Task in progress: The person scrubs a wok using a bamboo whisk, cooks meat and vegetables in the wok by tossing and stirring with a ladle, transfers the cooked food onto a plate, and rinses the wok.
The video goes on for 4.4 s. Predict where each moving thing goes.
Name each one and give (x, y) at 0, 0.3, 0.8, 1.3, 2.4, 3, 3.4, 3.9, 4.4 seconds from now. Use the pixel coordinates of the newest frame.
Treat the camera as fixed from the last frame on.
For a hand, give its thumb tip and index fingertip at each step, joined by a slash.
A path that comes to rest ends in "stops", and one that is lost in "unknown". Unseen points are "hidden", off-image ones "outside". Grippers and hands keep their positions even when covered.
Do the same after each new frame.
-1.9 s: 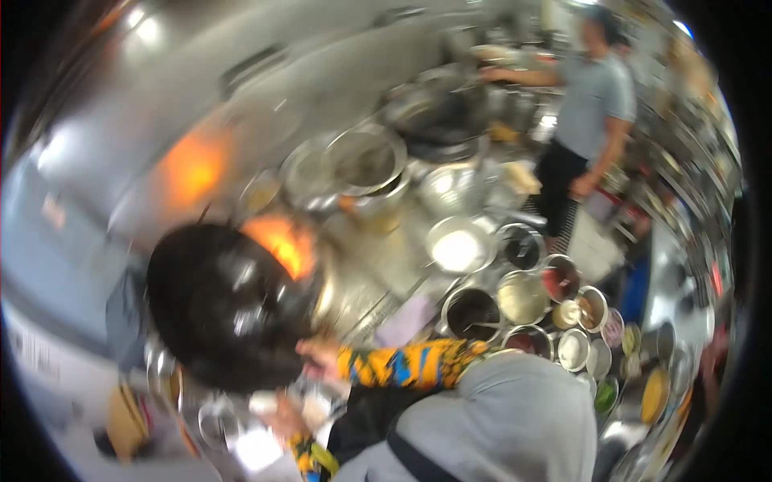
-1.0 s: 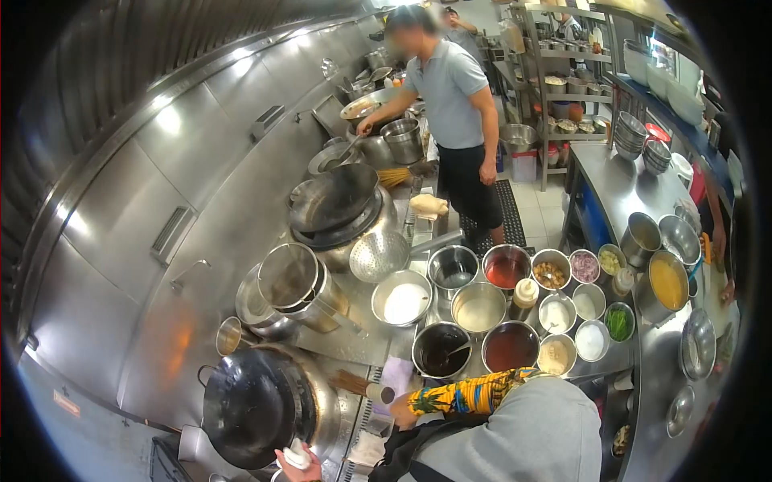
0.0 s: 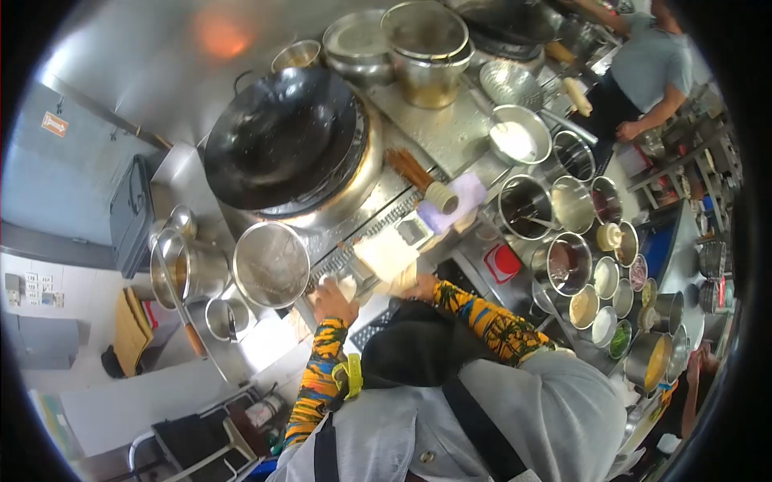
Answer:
long steel ladle: (172, 287) (172, 287) (198, 261) (226, 236) (345, 34) (371, 32) (357, 55) (288, 117) (188, 256)
left hand: (353, 302)/(325, 278) (340, 278)/(329, 259) (340, 270)/(347, 258) (277, 251)/(280, 252) (377, 262)/(381, 249) (405, 293)/(403, 295) (421, 287)/(412, 283) (397, 301)/(399, 294) (380, 307)/(375, 308)
right hand: (403, 296)/(407, 289) (428, 297)/(429, 291) (460, 325)/(461, 321) (390, 308)/(384, 289) (374, 74)/(378, 57) (375, 20)/(373, 23) (406, 35)/(399, 47) (385, 126)/(368, 98) (198, 318)/(183, 296)

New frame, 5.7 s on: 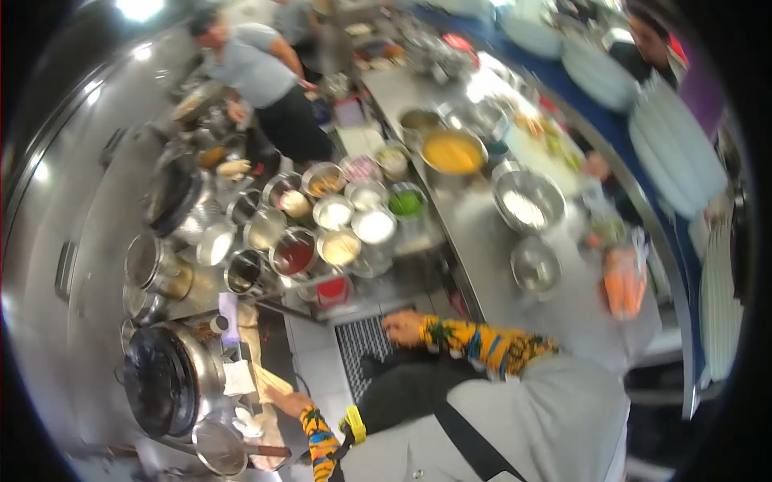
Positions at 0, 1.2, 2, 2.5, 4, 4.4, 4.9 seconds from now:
left hand: (271, 390)/(293, 381) (297, 403)/(295, 400) (332, 398)/(331, 398) (334, 401)/(334, 404) (362, 412)/(360, 410) (396, 343)/(400, 345) (429, 356)/(430, 352)
right hand: (387, 336)/(382, 329) (476, 292)/(480, 279) (466, 297)/(465, 287) (467, 298)/(466, 290) (461, 303)/(460, 290) (413, 334)/(405, 315) (423, 365)/(398, 349)

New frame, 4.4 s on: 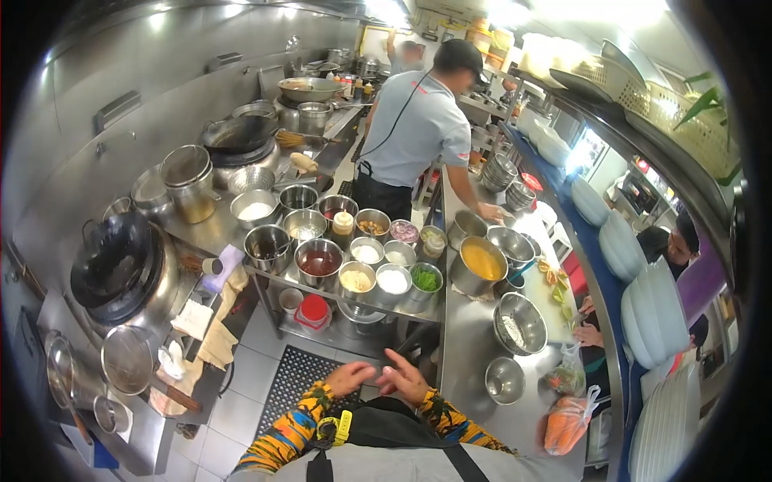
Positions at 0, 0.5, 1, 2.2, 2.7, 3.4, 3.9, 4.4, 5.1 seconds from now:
left hand: (368, 373)/(367, 377) (399, 391)/(398, 390) (364, 360)/(366, 358) (392, 389)/(376, 398) (299, 361)/(299, 353) (237, 342)/(240, 358) (236, 344)/(242, 364) (231, 337)/(236, 357) (248, 341)/(243, 356)
right hand: (391, 370)/(389, 354) (399, 389)/(379, 370) (405, 388)/(405, 351) (367, 400)/(363, 370) (296, 399)/(293, 368) (246, 395)/(250, 384) (258, 397)/(261, 378) (243, 397)/(246, 384) (248, 405)/(247, 386)

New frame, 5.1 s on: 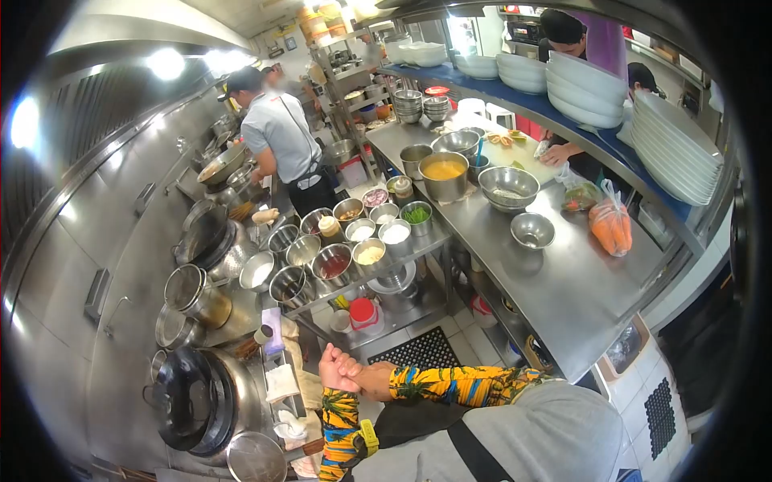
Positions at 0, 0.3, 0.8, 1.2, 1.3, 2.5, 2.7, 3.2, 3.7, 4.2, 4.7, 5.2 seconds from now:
left hand: (327, 343)/(332, 356) (343, 332)/(353, 337) (407, 335)/(409, 334) (455, 326)/(455, 335) (463, 324)/(461, 334) (461, 326)/(470, 342) (462, 327)/(477, 344) (461, 336)/(466, 349) (448, 401)/(440, 376) (475, 431)/(481, 404) (543, 415)/(543, 396) (567, 406)/(567, 390)
right hand: (365, 389)/(353, 377) (391, 368)/(390, 361) (437, 355)/(435, 348) (461, 355)/(437, 337) (463, 356)/(441, 339) (465, 363)/(442, 345) (474, 374)/(447, 348) (458, 365)/(453, 360) (429, 415)/(434, 400) (467, 438)/(455, 429) (547, 422)/(537, 413) (572, 411)/(566, 397)

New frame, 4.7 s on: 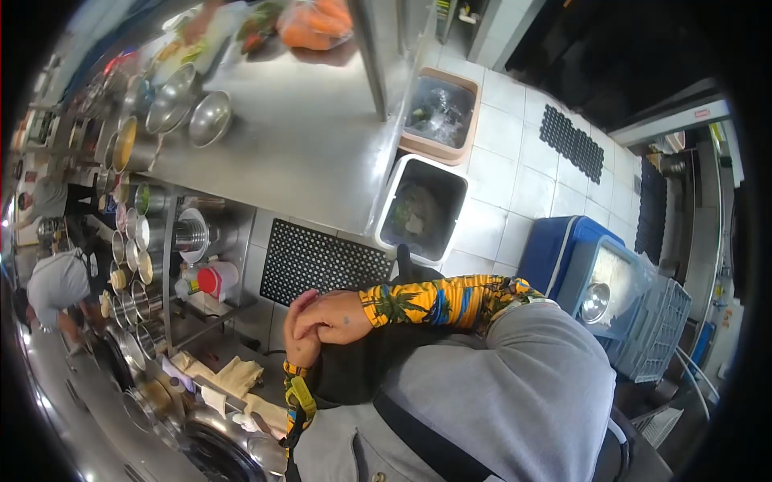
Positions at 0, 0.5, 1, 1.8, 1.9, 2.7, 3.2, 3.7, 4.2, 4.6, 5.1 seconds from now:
left hand: (323, 319)/(313, 292) (354, 282)/(348, 257) (355, 291)/(351, 271) (295, 312)/(295, 296) (278, 329)/(273, 310) (215, 345)/(211, 334) (224, 346)/(224, 335) (213, 358)/(216, 355) (256, 353)/(261, 347) (248, 320)/(253, 314) (222, 296)/(231, 294)
right hand: (320, 336)/(302, 335) (349, 302)/(331, 286) (354, 306)/(335, 290) (399, 258)/(403, 259) (376, 254)/(380, 258) (268, 256)/(275, 247) (202, 343)/(208, 334) (237, 344)/(232, 332) (247, 338)/(251, 327) (230, 307)/(231, 299) (229, 290)/(227, 285)

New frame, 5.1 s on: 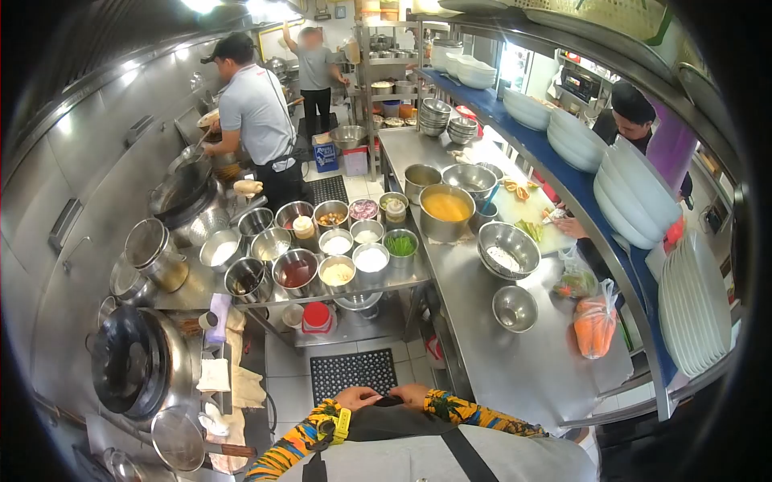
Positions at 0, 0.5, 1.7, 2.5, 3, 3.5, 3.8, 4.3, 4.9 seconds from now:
left hand: (378, 398)/(378, 400) (375, 402)/(375, 403) (382, 408)/(392, 409) (400, 402)/(403, 397) (399, 414)/(401, 413) (390, 410)/(393, 411) (362, 414)/(355, 408) (348, 411)/(345, 408) (328, 429)/(325, 423)
right hand: (395, 407)/(393, 400) (395, 404)/(390, 399) (396, 409)/(393, 405) (394, 397)/(396, 393) (407, 409)/(408, 405) (404, 402)/(409, 399) (402, 400)/(409, 397) (421, 406)/(428, 402) (396, 400)/(404, 396)

